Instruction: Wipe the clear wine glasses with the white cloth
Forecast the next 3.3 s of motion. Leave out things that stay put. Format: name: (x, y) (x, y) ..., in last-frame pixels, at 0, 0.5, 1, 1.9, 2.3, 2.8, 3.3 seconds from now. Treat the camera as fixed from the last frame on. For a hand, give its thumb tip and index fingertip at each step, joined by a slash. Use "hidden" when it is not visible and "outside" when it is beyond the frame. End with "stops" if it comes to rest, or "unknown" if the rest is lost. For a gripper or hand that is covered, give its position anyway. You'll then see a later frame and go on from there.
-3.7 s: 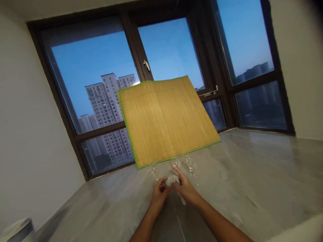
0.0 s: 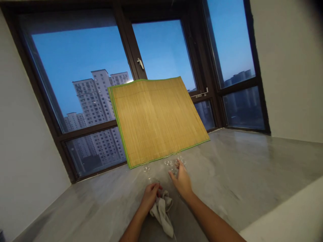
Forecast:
white cloth: (162, 210) (160, 207) (160, 207) (158, 194) (161, 191) (161, 186) (162, 185)
clear wine glass: (147, 170) (147, 170) (147, 170) (147, 170) (145, 173) (145, 174) (150, 181)
left hand: (160, 182)/(163, 189) (155, 180)/(157, 184) (147, 181)/(148, 178) (151, 186)/(152, 181) (150, 184)/(152, 186) (146, 176)/(142, 174) (155, 179)/(152, 178)
right hand: (171, 171)/(177, 159) (174, 170)/(180, 160) (178, 172)/(180, 161) (163, 201)/(157, 180) (170, 194)/(159, 174) (166, 193)/(161, 172) (169, 188)/(163, 170)

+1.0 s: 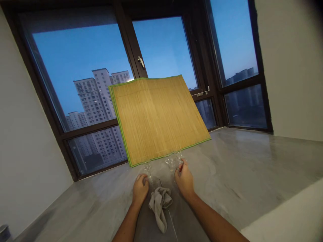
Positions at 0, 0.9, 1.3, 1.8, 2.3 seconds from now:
white cloth: (160, 204) (158, 192) (161, 189) (162, 184) (162, 183)
clear wine glass: (148, 169) (148, 169) (146, 171) (146, 172) (151, 179)
left hand: (148, 179)/(149, 176) (152, 184)/(153, 179) (151, 182)/(152, 184) (147, 175)/(143, 172) (155, 177)/(153, 177)
right hand: (178, 171)/(181, 160) (164, 199)/(157, 178) (170, 192)/(160, 173) (167, 191)/(162, 171) (170, 186)/(163, 169)

